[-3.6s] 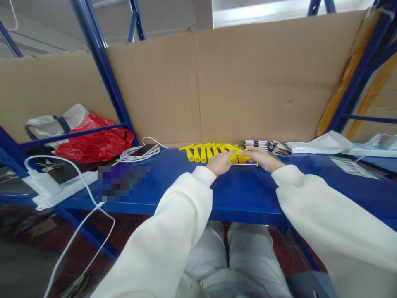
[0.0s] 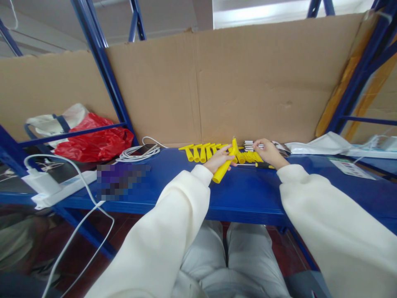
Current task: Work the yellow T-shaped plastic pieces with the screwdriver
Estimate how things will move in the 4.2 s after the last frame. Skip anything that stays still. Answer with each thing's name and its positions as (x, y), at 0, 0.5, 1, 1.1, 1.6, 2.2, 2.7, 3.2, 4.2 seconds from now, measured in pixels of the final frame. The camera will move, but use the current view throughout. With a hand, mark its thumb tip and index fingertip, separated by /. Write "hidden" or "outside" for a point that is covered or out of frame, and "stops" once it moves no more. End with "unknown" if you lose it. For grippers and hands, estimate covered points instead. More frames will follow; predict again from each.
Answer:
small metal screw: (260, 147) (249, 149) (248, 148) (248, 148) (247, 148) hidden hidden hidden hidden
left hand: (235, 157)/(233, 144) (238, 161)/(238, 148) (238, 162)/(238, 151) (239, 162)/(238, 151) (240, 160)/(240, 148) (241, 161)/(242, 146) (242, 163)/(243, 149) (242, 161)/(241, 149) (227, 150)/(221, 140)
right hand: (253, 145)/(253, 148) (241, 149)/(244, 151) (241, 150)/(243, 153) (241, 150)/(243, 152) (240, 148)/(243, 147) (241, 149)/(244, 149) (241, 152)/(245, 151) (239, 149)/(242, 149) unknown

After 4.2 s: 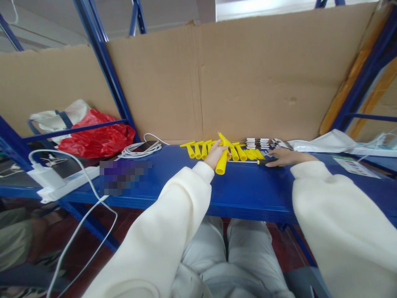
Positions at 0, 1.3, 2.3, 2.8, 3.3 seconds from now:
black and yellow screwdriver: hidden (264, 144) (296, 136) (303, 135) (302, 133)

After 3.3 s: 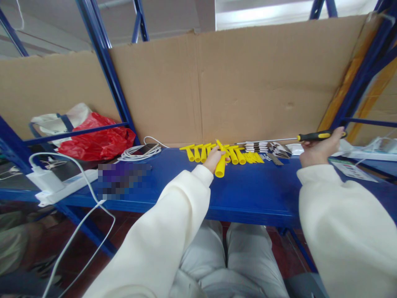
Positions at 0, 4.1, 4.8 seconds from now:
left hand: (226, 151)/(223, 143) (232, 153)/(231, 144) (234, 154)/(234, 146)

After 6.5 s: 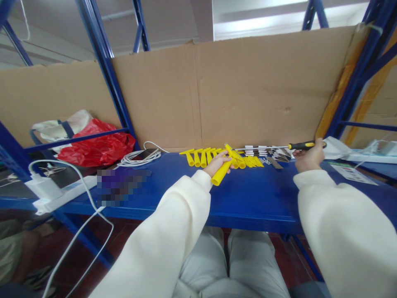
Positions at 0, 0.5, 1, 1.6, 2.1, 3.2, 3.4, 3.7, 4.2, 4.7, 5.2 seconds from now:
yellow T-shaped plastic piece: (225, 168) (223, 169) (222, 169) (220, 168) (217, 167) stops
black and yellow screwdriver: (292, 147) (290, 146) (284, 142) (278, 140) hidden (267, 143) stops
left hand: (232, 159)/(233, 150) (231, 160)/(230, 149) (230, 158)/(226, 147) (227, 156)/(222, 147) (223, 156)/(217, 142) (219, 154)/(214, 144) stops
right hand: (317, 140)/(311, 143) (317, 139)/(309, 143) (306, 131)/(304, 138) (309, 137)/(299, 137) unknown

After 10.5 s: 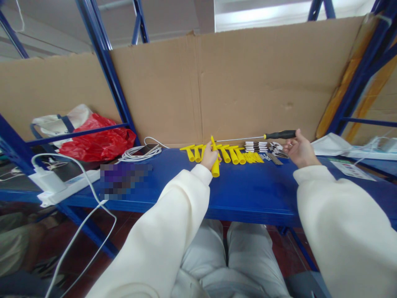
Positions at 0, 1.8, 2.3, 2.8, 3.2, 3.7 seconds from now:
yellow T-shaped plastic piece: hidden hidden (228, 152) (220, 163) stops
black and yellow screwdriver: (267, 136) (286, 153) (274, 161) (270, 165) stops
left hand: (219, 149)/(214, 140) (225, 155)/(227, 149) (227, 160)/(231, 155) (218, 147)/(222, 142) (206, 144)/(209, 139) (204, 145)/(206, 140)
right hand: (296, 128)/(292, 137) (312, 146)/(317, 147) (296, 157)/(297, 157) (293, 159)/(295, 155) (283, 153)/(284, 149) (274, 150)/(275, 145)

